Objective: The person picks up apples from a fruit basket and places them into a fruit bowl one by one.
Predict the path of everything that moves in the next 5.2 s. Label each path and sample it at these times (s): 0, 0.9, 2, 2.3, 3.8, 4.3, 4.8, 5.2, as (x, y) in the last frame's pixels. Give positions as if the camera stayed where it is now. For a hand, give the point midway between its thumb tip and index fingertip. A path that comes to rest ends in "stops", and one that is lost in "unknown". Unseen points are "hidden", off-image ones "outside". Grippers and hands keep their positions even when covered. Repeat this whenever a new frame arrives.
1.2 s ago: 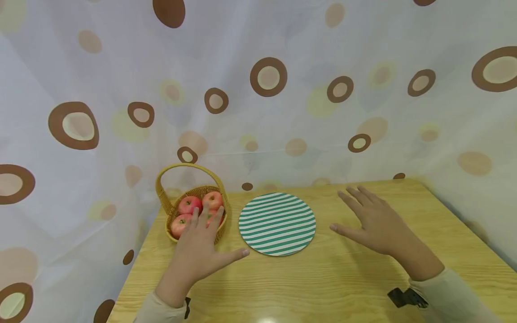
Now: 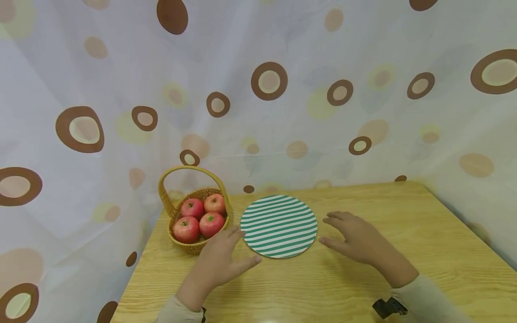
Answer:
left hand: (259, 242) (274, 244) (280, 239) stops
right hand: (325, 227) (310, 233) (293, 234) stops

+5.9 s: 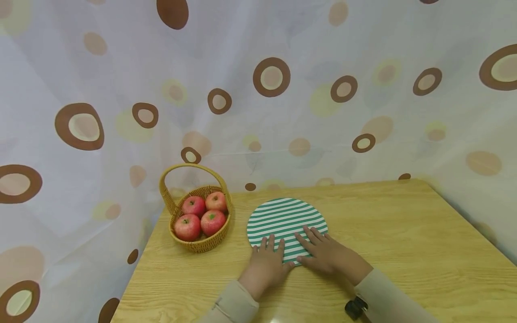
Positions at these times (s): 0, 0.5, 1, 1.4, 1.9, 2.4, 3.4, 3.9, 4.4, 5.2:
green and white striped round plate: (287, 231) (294, 236) (303, 241) (312, 248) (323, 255) (336, 261) (358, 274) stops
left hand: (293, 248) (300, 254) (310, 262) (319, 268) (330, 277) (342, 285) (363, 300) (361, 306) (329, 281) (257, 260)

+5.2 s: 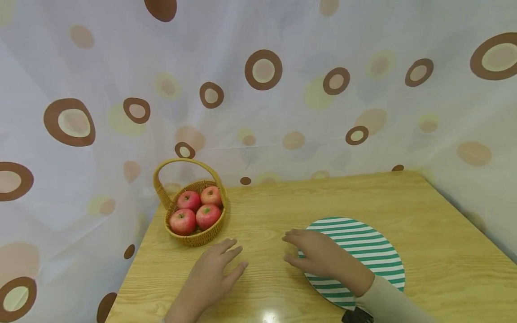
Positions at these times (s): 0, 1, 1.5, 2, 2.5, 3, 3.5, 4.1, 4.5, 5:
wicker basket with handle: (195, 214) (195, 214) (195, 214) (198, 213) (198, 213) (199, 213) (202, 215) (213, 219) (223, 222) (234, 225)
red apple: (208, 216) (208, 216) (208, 216) (208, 216) (208, 216) (209, 217) (213, 219) (226, 222) (235, 226) (249, 230)
left hand: (251, 253) (207, 232) (203, 222) (199, 219) (199, 219) (202, 220) (206, 222) (219, 226) (229, 229) (243, 235)
right hand: (288, 245) (232, 232) (215, 223) (209, 219) (208, 218) (210, 220) (215, 222) (227, 227) (238, 230) (252, 234)

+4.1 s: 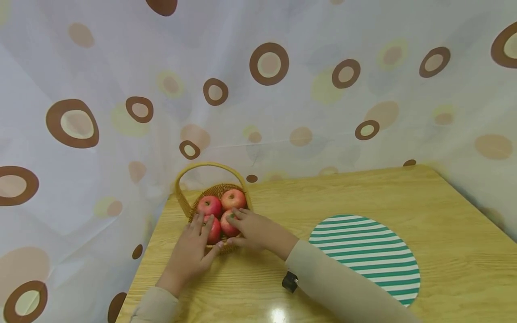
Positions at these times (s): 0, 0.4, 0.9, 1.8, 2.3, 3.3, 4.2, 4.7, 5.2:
wicker basket with handle: (220, 219) (230, 222) (242, 226) (260, 239) (265, 248) (271, 256) stops
red apple: (233, 223) (243, 227) (257, 230) (277, 245) (284, 255) (290, 264) stops
left hand: (226, 226) (236, 230) (251, 235) (269, 251) (276, 262) (282, 272) (278, 283) (270, 285) (269, 290)
right hand: (235, 227) (246, 230) (260, 234) (281, 251) (287, 261) (294, 271) stops

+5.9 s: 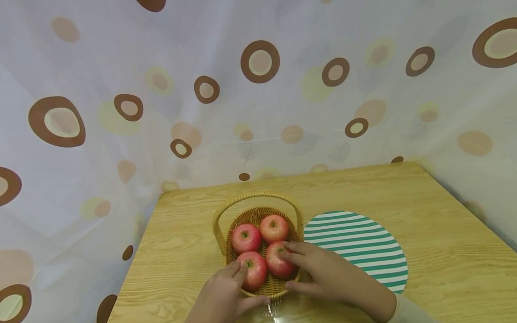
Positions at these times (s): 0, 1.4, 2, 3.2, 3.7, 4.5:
right hand: (288, 263) (288, 255) (281, 257) stops

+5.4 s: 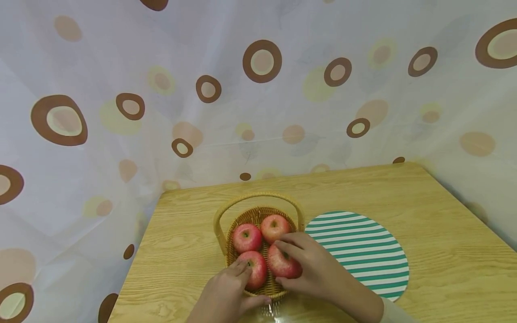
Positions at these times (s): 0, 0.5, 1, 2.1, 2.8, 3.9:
red apple: (285, 258) (290, 258) (294, 257) (313, 256) (328, 251) (355, 234)
right hand: (282, 258) (287, 256) (290, 256) (307, 254) (322, 250) (348, 231)

